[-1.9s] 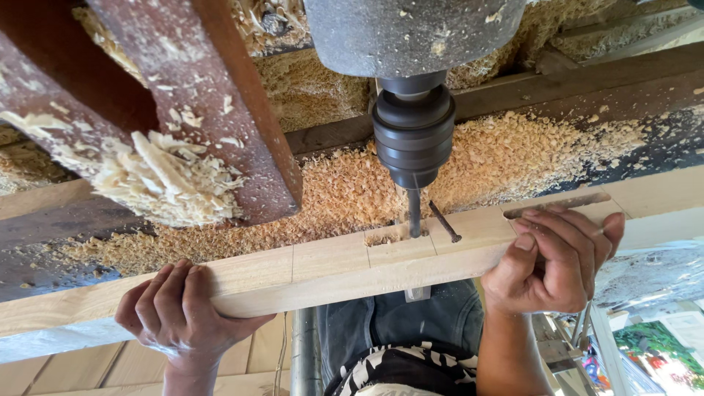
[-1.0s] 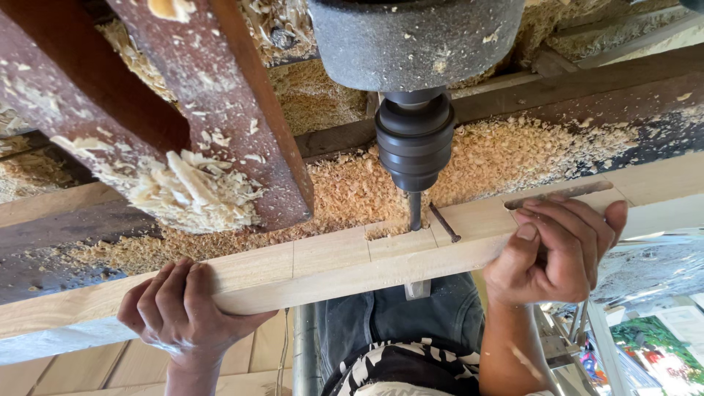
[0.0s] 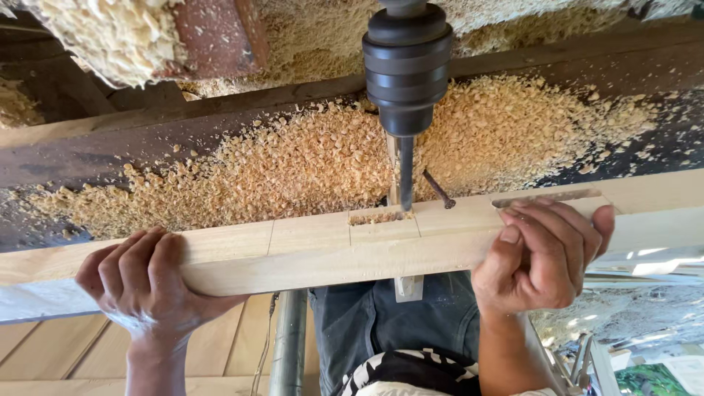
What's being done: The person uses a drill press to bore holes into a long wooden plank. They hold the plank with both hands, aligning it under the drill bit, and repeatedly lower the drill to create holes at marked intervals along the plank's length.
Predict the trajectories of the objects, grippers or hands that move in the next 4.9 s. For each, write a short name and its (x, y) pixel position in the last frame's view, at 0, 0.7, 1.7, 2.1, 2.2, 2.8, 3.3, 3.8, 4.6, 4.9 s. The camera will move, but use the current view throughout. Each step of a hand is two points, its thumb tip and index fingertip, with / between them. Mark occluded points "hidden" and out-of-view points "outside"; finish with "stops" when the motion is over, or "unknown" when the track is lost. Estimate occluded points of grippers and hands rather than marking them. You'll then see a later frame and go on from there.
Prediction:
long pale wooden plank: (330, 249) (327, 228) (324, 239) (331, 234) (330, 235) (334, 223) (354, 226) (366, 219) (345, 209) (358, 208)
left hand: (254, 272)/(178, 244) (241, 265)/(161, 230) (266, 271)/(187, 231) (267, 259)/(188, 224) (268, 260)/(190, 229) (255, 258)/(172, 228) (280, 262)/(200, 223) (244, 261)/(157, 220) (224, 259)/(142, 214) (236, 258)/(148, 214)
right hand: (518, 224)/(504, 217) (542, 184)/(530, 182) (528, 202)/(525, 197) (542, 203)/(534, 198) (538, 202)/(531, 197) (543, 182)/(536, 175) (572, 194)/(570, 179) (547, 186)/(542, 176) (533, 181)/(521, 173) (542, 180)/(530, 170)

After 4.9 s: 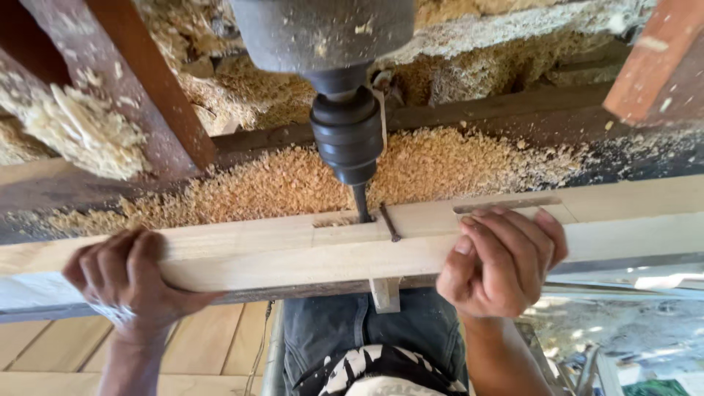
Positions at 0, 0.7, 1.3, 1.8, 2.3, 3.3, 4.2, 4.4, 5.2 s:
long pale wooden plank: (324, 249) (314, 270) (332, 263) (321, 255) (227, 282) (142, 253) (320, 252) (327, 266) (337, 270)
left hand: (226, 284)/(158, 246) (287, 286)/(234, 255) (206, 273)/(142, 263) (237, 259)/(176, 238) (208, 282)/(142, 276) (251, 362)/(208, 379) (267, 279)/(199, 251) (269, 298)/(199, 261) (278, 288)/(211, 258)
right hand: (475, 234)/(469, 223) (521, 253)/(519, 249) (635, 232)/(629, 231) (571, 272)/(595, 255) (441, 207)/(443, 181) (138, 328)/(140, 322) (491, 208)/(496, 194) (508, 239)/(508, 222) (527, 280)/(514, 237)

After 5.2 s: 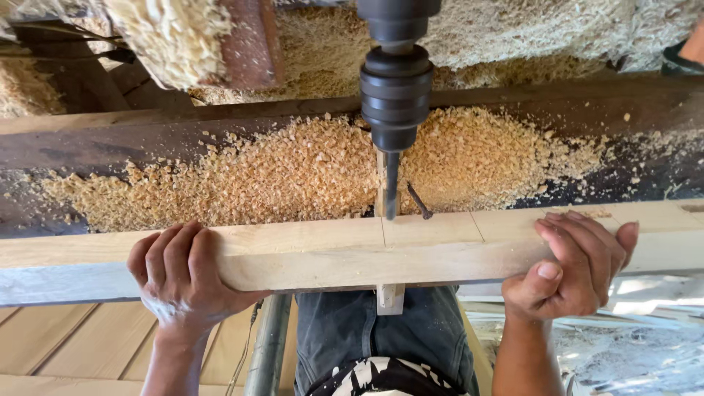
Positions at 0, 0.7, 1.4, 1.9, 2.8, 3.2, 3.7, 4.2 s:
long pale wooden plank: (352, 253) (353, 244) (348, 242) (344, 241) (346, 230) (341, 233) (337, 214) (354, 236)
left hand: (280, 275)/(209, 235) (278, 271)/(206, 232) (272, 272)/(199, 233) (273, 273)/(199, 231) (269, 264)/(195, 222) (280, 267)/(201, 218) (266, 250)/(195, 197) (285, 261)/(209, 220)
right hand: (558, 264)/(537, 226) (576, 275)/(563, 230) (582, 249)/(557, 225) (591, 252)/(561, 222) (594, 232)/(566, 211) (595, 214)/(565, 198) (600, 216)/(575, 192) (574, 220)/(557, 216)

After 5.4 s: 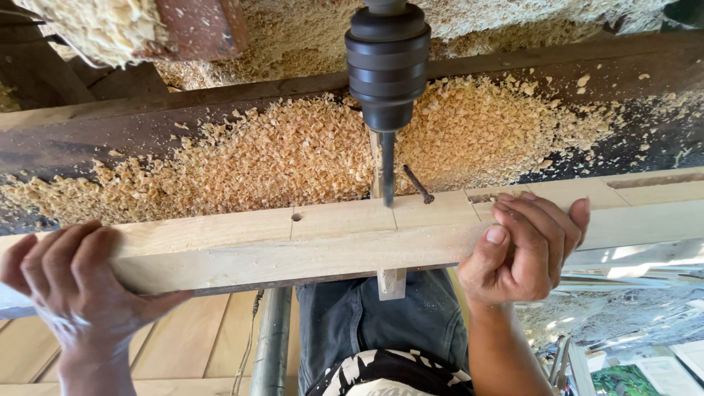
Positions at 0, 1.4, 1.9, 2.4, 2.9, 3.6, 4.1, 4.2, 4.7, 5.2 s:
long pale wooden plank: (324, 240) (316, 232) (308, 224) (312, 223) (319, 249) (332, 241) (341, 235) (341, 237) (340, 231) (337, 225)
left hand: (202, 275)/(114, 238) (206, 266)/(110, 233) (199, 260)/(105, 225) (185, 259)/(97, 217) (234, 277)/(162, 243) (285, 262)/(204, 229) (287, 264)/(209, 231) (287, 264)/(207, 233) (286, 260)/(202, 230) (283, 258)/(199, 225)
right hand: (500, 225)/(494, 211) (522, 212)/(505, 204) (525, 204)/(508, 194) (532, 191)/(522, 189) (523, 223)/(518, 217) (541, 239)/(521, 208) (558, 230)/(530, 204) (560, 226)/(530, 199) (565, 215)/(537, 201) (576, 210)/(543, 196)

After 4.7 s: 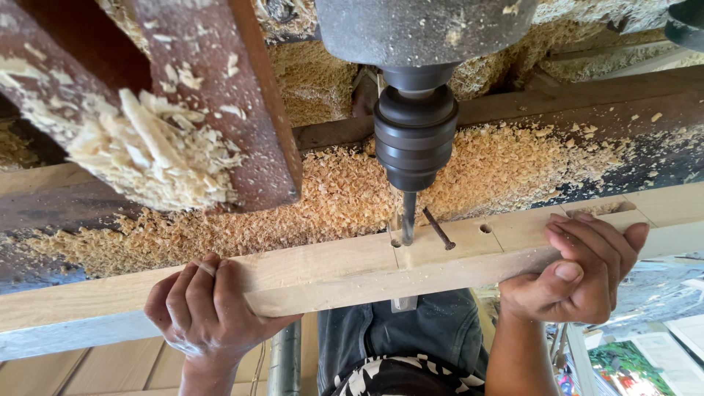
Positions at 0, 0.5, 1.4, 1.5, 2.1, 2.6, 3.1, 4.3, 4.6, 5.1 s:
long pale wooden plank: (361, 271) (358, 266) (355, 252) (357, 257) (357, 274) (354, 271) (345, 271) (347, 263) (344, 274) (348, 272)
left hand: (307, 293)/(227, 270) (305, 293)/(224, 265) (300, 290)/(208, 245) (300, 296)/(208, 253) (301, 292)/(224, 268) (295, 292)/(217, 266) (297, 297)/(215, 273) (287, 286)/(198, 255) (288, 298)/(199, 264) (290, 291)/(212, 270)
right hand: (575, 263)/(547, 238) (586, 263)/(553, 236) (602, 226)/(567, 210) (593, 228)/(560, 217) (553, 260)/(526, 243) (561, 261)/(531, 246) (556, 246)/(531, 235) (581, 226)/(547, 218) (555, 241)/(536, 233) (536, 247)/(516, 236)

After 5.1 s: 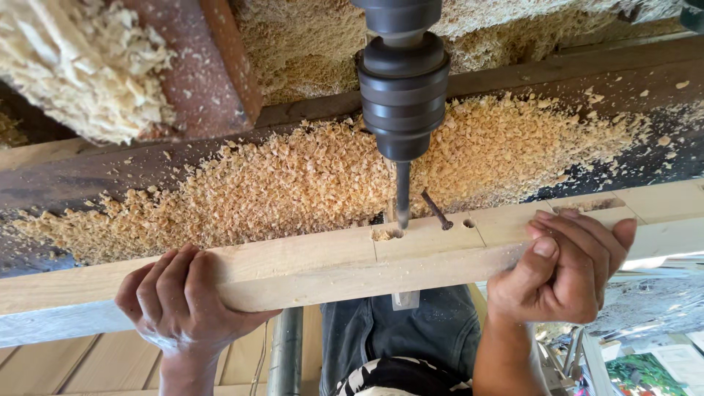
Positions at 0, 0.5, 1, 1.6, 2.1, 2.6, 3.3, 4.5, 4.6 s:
long pale wooden plank: (347, 264) (348, 258) (344, 260) (337, 260) (339, 255) (339, 241) (337, 264) stops
left hand: (287, 286)/(206, 263) (287, 282)/(205, 259) (286, 286)/(201, 259) (285, 293)/(201, 261) (286, 289)/(197, 256) (278, 275)/(186, 243) (280, 289)/(197, 257) (281, 291)/(193, 262) (277, 291)/(191, 259)
right hand: (550, 234)/(528, 225) (552, 231)/(532, 221) (559, 229)/(537, 224) (565, 215)/(540, 215) (570, 209)/(545, 211) (584, 185)/(553, 189) (527, 234)/(520, 228) (543, 216)/(526, 217) (546, 215)/(529, 217)

